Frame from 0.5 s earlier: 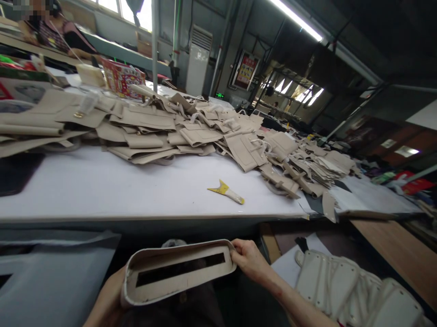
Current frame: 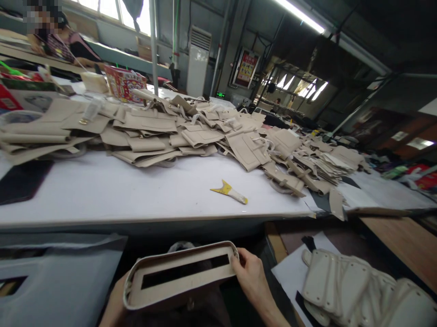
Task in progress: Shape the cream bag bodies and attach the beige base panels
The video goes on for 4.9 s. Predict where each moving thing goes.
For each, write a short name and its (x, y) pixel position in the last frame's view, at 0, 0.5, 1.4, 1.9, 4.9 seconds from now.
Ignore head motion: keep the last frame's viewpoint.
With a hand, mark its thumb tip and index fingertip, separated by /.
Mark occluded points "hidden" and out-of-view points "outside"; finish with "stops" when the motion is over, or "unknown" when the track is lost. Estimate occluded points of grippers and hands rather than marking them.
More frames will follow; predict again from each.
cream bag body: (182, 276) (192, 271) (180, 278) (181, 278) hidden
left hand: (133, 272)/(127, 276) (134, 279)/(125, 296) (129, 281)/(112, 311) unknown

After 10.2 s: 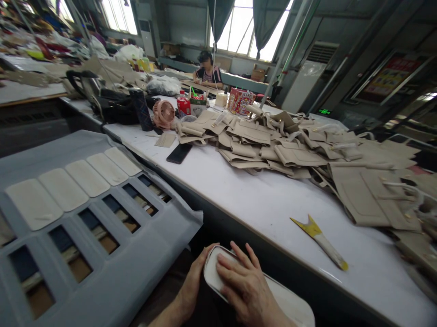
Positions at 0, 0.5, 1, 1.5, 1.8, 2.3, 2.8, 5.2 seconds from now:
cream bag body: (246, 295) (248, 299) (249, 303) (251, 308) (251, 305) (252, 307) (255, 307) (247, 284)
beige base panel: (258, 289) (258, 290) (260, 291) (263, 296) (263, 295) (265, 297) (267, 300) (260, 305)
right hand: (213, 287)/(201, 266) (215, 286)/(203, 262) (218, 283)/(205, 264) (219, 284)/(207, 269) (220, 284)/(208, 269) (219, 287)/(208, 268) (225, 290)/(214, 263) unknown

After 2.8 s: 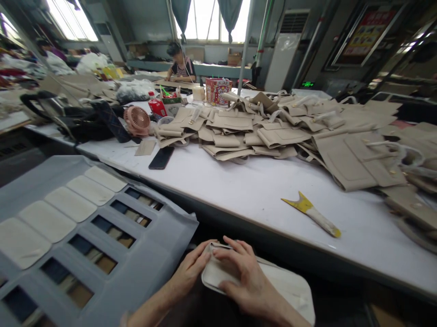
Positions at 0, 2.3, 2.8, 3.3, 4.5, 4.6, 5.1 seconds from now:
cream bag body: (253, 291) (255, 273) (254, 276) (245, 288) (237, 287) (236, 287) (251, 310)
beige base panel: (258, 283) (253, 289) (253, 288) (249, 288) (241, 281) (240, 280) (253, 295)
left hand: (201, 250)/(208, 242) outside/(306, 306) outside/(304, 305) (303, 326)/(298, 312) (283, 306)/(284, 304) (286, 307)/(285, 305) (297, 284)/(299, 296)

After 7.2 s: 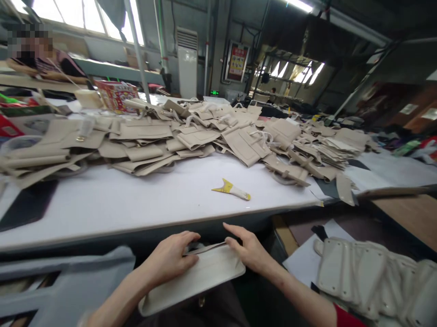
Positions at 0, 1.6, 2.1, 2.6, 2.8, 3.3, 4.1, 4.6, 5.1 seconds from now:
cream bag body: (194, 283) (195, 271) (195, 269) (198, 274) (197, 274) (197, 280) (177, 289) (197, 277) (196, 278)
beige base panel: (194, 278) (197, 270) (197, 268) (197, 269) (197, 267) (194, 270) (179, 280) (195, 270) (195, 271)
left hand: (183, 256)/(191, 238) (211, 245)/(219, 238) (206, 251)/(217, 241) (212, 256)/(217, 244) (211, 260)/(217, 250) (154, 258)/(148, 272) unknown

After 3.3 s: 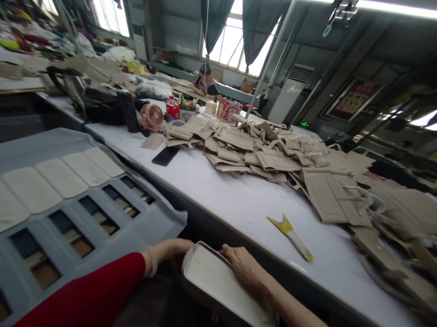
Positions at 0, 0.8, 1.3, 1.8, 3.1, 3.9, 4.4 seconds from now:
cream bag body: (224, 298) (212, 291) (227, 300) (221, 301) (203, 280) (213, 283) (216, 285)
beige base panel: (225, 286) (216, 284) (227, 291) (223, 294) (199, 289) (211, 289) (214, 288)
right hand: (215, 242)/(210, 263) (195, 242)/(186, 241) (235, 270)/(223, 260) (232, 269)/(221, 264) (247, 286)/(235, 279) outside outside/(234, 316)

